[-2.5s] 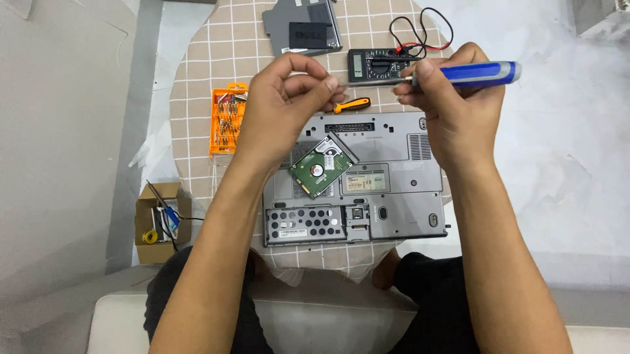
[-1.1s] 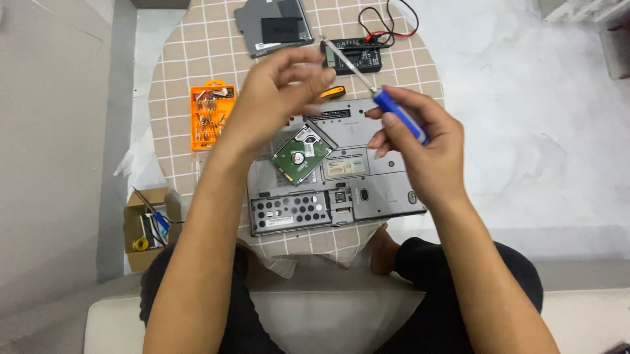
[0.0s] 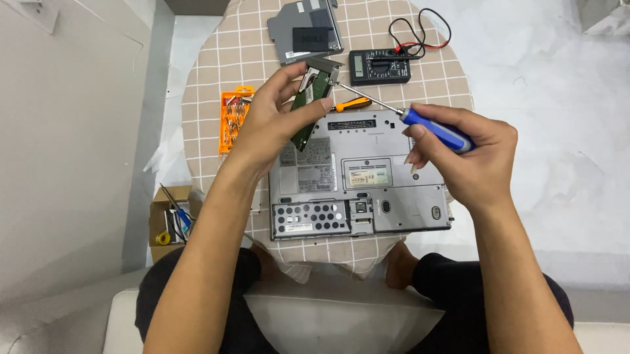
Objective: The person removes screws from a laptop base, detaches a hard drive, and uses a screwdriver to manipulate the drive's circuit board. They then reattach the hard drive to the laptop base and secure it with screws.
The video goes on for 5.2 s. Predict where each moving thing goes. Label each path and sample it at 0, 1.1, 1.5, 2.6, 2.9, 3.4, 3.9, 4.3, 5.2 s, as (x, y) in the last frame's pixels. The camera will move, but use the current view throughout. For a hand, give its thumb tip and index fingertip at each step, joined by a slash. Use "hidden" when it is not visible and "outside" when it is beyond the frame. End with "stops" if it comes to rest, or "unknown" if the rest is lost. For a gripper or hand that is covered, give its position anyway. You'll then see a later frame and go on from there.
blue-handled screwdriver: (415, 119) (415, 126) (415, 126) (412, 125) (413, 127) (410, 129) (401, 129) stops
left hand: (328, 102)/(310, 65) (329, 115)/(332, 59) (331, 114)/(331, 59) (331, 109)/(322, 58) (332, 113)/(323, 61) (333, 117)/(324, 66) (334, 112)/(323, 64) stops
right hand: (412, 129)/(415, 109) (413, 138)/(417, 116) (413, 138)/(416, 117) (409, 135)/(414, 119) (409, 135)/(413, 119) (406, 138)/(421, 125) (410, 126)/(413, 128) (408, 123)/(410, 131) (408, 118)/(409, 145)

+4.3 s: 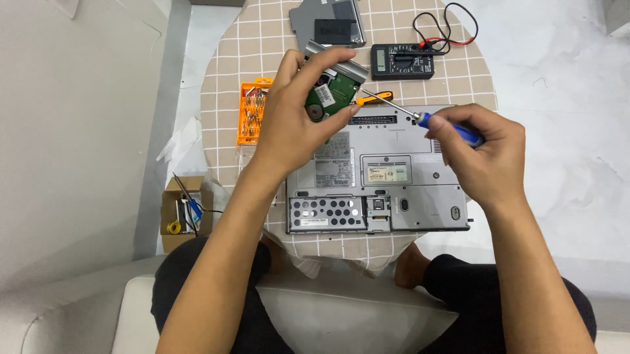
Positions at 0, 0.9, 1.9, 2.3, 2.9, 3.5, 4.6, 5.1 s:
blue-handled screwdriver: (424, 120) (424, 121) (426, 120) (426, 123) (451, 139) (451, 138) (448, 145) (435, 147)
laptop hard drive with green circuit board: (330, 93) (328, 93) (328, 94) (332, 102) (336, 105) (335, 106) (368, 168) (363, 169)
left hand: (359, 103)/(351, 55) (357, 103)/(350, 53) (356, 107)/(350, 53) (355, 115)/(352, 66) (359, 117)/(358, 69) (358, 118)/(359, 66) (390, 178)/(409, 123) (385, 173)/(404, 129)
right hand: (433, 119)/(434, 127) (432, 114)/(432, 142) (425, 121)/(430, 126) (416, 125)/(436, 114) (422, 131)/(428, 131) (426, 128)/(427, 146) (406, 162)/(406, 146) (396, 165)/(393, 146)

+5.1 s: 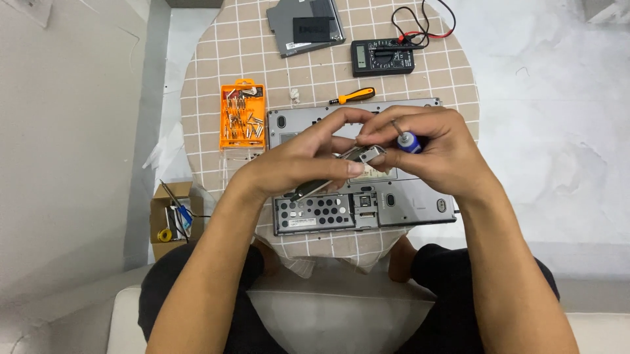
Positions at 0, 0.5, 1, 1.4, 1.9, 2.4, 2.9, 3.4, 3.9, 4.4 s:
blue-handled screwdriver: (408, 142) (404, 138) (448, 97) (422, 106) (394, 79) (372, 109) (373, 108) (374, 108) (387, 106) (384, 109)
laptop hard drive with green circuit board: (340, 167) (335, 167) (314, 134) (334, 129) (312, 111) (282, 75) (284, 73) (279, 71) (283, 68) (289, 67)
left hand: (359, 170)/(378, 125) (365, 155)/(383, 138) (339, 118)/(351, 95) (322, 89)/(367, 96) (318, 89)/(329, 61) (292, 65)/(269, 18) (293, 65)/(271, 17) (296, 65)/(260, 15) (308, 70)/(257, 11) (311, 76)/(260, 11)
right hand: (373, 161)/(368, 142) (367, 154)/(360, 135) (410, 107)/(401, 87) (375, 111)/(373, 91) (396, 81)/(394, 69) (379, 105)/(369, 96) (380, 105)/(371, 95) (378, 104)/(369, 96) (374, 108)/(377, 91) (366, 111)/(381, 102)

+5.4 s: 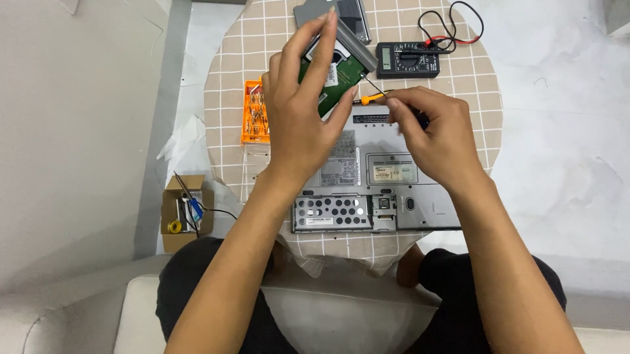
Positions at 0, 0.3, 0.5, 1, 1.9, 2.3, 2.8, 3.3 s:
blue-handled screwdriver: (411, 111) (381, 135) (379, 139) hidden hidden (395, 151) stops
laptop hard drive with green circuit board: (333, 73) (345, 77) (349, 75) (366, 85) (346, 84) stops
left hand: (354, 83)/(334, 22) (355, 91)/(356, 33) (352, 92)/(368, 41) (371, 96)/(385, 53) (364, 99)/(345, 32) (365, 94)/(340, 31) (366, 94)/(341, 30) (363, 95)/(345, 34)
right hand: (392, 101)/(380, 104) (368, 115)/(370, 111) (362, 122)/(376, 119) (376, 111)/(371, 110) (368, 106)/(391, 112) (377, 91)/(375, 92) (376, 89)/(376, 91) (377, 90)/(378, 97)

